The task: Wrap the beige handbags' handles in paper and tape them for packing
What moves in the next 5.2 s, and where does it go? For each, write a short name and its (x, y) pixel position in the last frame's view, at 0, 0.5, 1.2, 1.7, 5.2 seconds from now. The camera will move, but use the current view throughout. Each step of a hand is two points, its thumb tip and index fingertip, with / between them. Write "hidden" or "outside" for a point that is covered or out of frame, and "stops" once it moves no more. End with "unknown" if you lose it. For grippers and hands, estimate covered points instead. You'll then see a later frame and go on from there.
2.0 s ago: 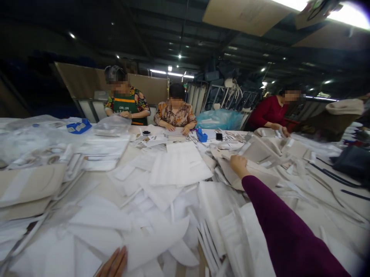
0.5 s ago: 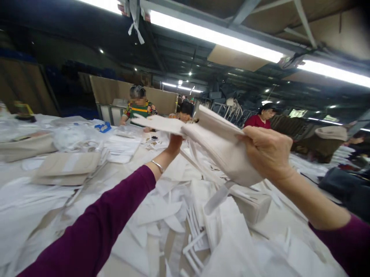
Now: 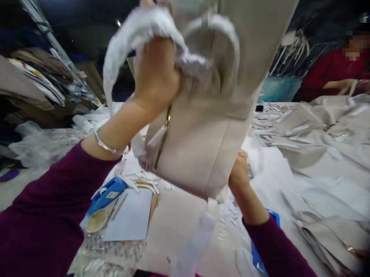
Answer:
beige handbag with strap: (199, 127) (187, 211) (204, 204) stops
left hand: (170, 53)/(164, 21) (189, 201)/(187, 183) (140, 233)/(142, 226) (150, 232)/(149, 235) (184, 160)/(184, 156)
right hand: (222, 149)/(218, 149) (207, 206)/(206, 210) (151, 264)/(149, 249) (139, 239)/(140, 249) (193, 136)/(191, 138)

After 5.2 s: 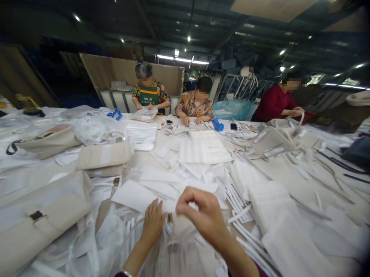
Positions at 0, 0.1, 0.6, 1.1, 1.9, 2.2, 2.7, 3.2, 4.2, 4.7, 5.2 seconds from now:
white foam wrapping sheet: (203, 152) (203, 152) (203, 151) (208, 143) outside outside outside outside hidden hidden hidden
left hand: (164, 212)/(163, 202) (163, 213)/(162, 204) (146, 202)/(137, 196) (143, 235)/(147, 223) unknown
right hand: (182, 188)/(179, 191) (193, 170)/(188, 164) (196, 162)/(194, 163) (224, 153)/(224, 149) outside outside outside outside unknown

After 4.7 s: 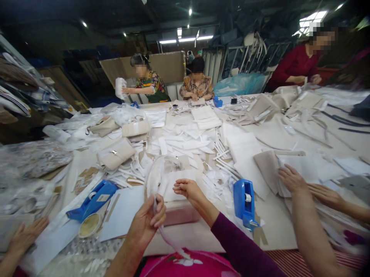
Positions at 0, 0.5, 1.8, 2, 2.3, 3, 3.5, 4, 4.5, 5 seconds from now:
left hand: (158, 197)/(161, 201) (138, 202)/(131, 196) (182, 166)/(185, 165) (184, 167)/(188, 167) (181, 163)/(187, 167) (187, 176)/(188, 174) (187, 179)/(188, 174) (186, 174)/(188, 171) (192, 175)/(194, 174) (187, 172)/(190, 174)
right hand: (176, 186)/(177, 183) (159, 161)/(158, 164) (190, 227)/(186, 217) (193, 211)/(187, 213) (194, 205)/(190, 208) (192, 176)/(190, 180) (191, 180)/(186, 180) (191, 183)/(190, 185) (190, 190)/(188, 190) (186, 189)/(186, 189)

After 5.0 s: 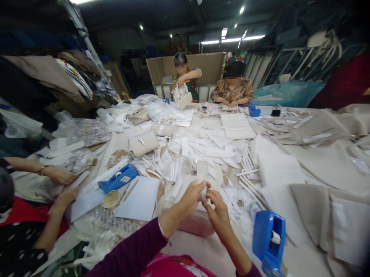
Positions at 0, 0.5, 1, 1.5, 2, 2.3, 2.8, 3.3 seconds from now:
left hand: (209, 183)/(211, 186) (209, 177)/(209, 180) (205, 167)/(205, 173) (201, 172)/(204, 174) unknown
right hand: (203, 200)/(203, 200) (204, 195)/(203, 191) (201, 186)/(201, 184) (199, 186)/(200, 184) (199, 187)/(201, 188) (201, 186)/(200, 187) (225, 230)/(223, 215) (214, 217)/(206, 213)

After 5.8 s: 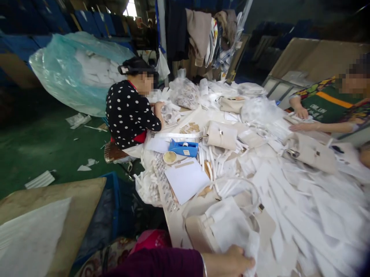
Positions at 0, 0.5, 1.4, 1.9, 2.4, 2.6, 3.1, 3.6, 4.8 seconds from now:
brown paper strip: (184, 165) (182, 166) outside (247, 269) (250, 255) (250, 261) (242, 251) (240, 243) (241, 250)

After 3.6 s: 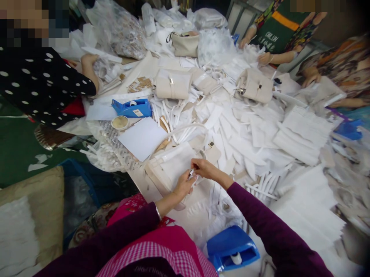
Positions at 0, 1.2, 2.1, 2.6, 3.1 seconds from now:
right hand: (197, 173)/(194, 171) (205, 178)/(191, 174) outside/(233, 276) unknown

